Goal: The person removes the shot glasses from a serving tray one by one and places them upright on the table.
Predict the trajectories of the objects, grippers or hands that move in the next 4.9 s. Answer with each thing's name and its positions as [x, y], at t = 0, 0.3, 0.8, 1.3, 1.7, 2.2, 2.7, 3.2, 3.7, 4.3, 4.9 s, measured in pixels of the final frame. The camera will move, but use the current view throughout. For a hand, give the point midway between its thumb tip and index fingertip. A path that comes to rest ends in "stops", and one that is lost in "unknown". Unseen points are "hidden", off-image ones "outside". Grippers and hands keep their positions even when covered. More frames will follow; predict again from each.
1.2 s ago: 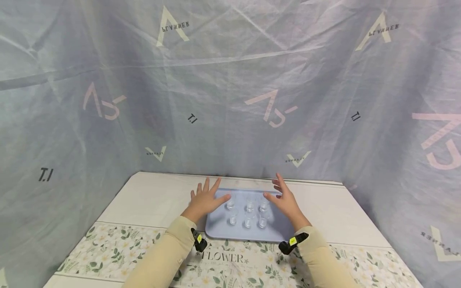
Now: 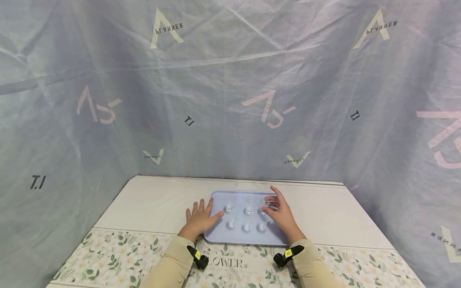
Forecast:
clear shot glass: [264, 209] [264, 209] [265, 208] [270, 205] [277, 203] [287, 200] [294, 199] [296, 200] [296, 203] stops
right hand: [267, 197] [267, 198] [268, 197] [275, 193] [281, 191] [292, 190] [300, 189] [303, 190] [303, 193] [301, 195] [300, 196]

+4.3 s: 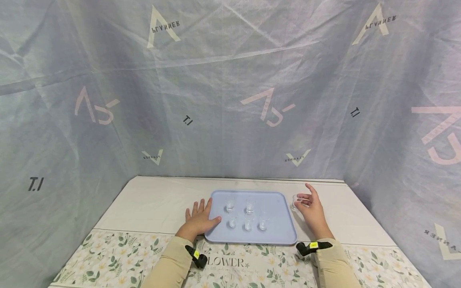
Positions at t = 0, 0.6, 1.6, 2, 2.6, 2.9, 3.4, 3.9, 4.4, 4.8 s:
clear shot glass: [263, 224] [263, 224] [263, 224] [263, 224] [263, 224] [263, 224] [263, 224] [264, 222] [267, 220] [271, 216]
right hand: [302, 193] [301, 195] [294, 188] [288, 188] [275, 197] [269, 203] [265, 211] [265, 210] [268, 206] [273, 202]

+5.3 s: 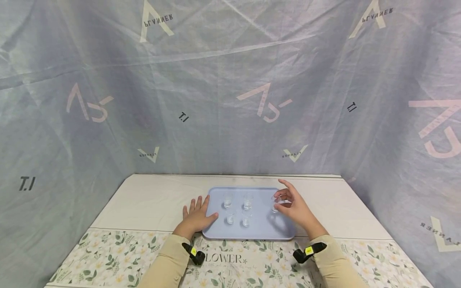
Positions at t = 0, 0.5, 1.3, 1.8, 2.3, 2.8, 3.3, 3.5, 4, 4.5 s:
clear shot glass: [277, 206] [285, 201] [297, 196] [302, 194] [309, 193] [311, 194] [309, 197] [309, 197] [307, 199] [307, 200]
right hand: [277, 193] [287, 189] [300, 185] [306, 184] [314, 183] [315, 186] [314, 188] [314, 189] stops

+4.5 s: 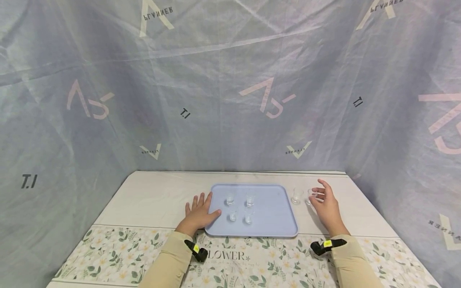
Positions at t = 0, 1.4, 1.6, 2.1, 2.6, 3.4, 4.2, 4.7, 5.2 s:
clear shot glass: [249, 200] [249, 200] [249, 200] [249, 200] [249, 200] [250, 199] [253, 198] [266, 199] [283, 203]
right hand: [316, 188] [311, 181] [303, 180] [275, 180] [259, 187] [252, 191] [254, 187] [267, 189] [285, 191]

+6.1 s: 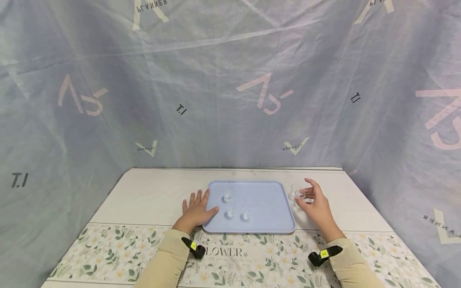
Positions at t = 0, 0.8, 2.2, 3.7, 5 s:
clear shot glass: [246, 214] [246, 214] [246, 214] [247, 212] [265, 199]
right hand: [302, 189] [301, 192] [295, 183] [245, 205] [264, 190]

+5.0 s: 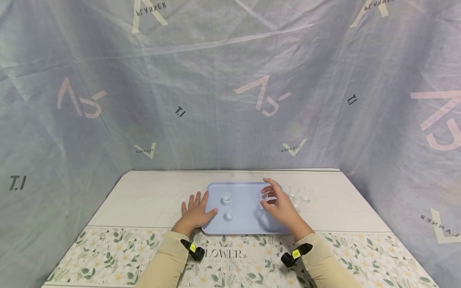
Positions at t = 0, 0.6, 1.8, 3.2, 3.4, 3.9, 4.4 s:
clear shot glass: [264, 201] [284, 194] [308, 192] [311, 202] stops
right hand: [263, 191] [284, 183] [312, 181] [313, 191] stops

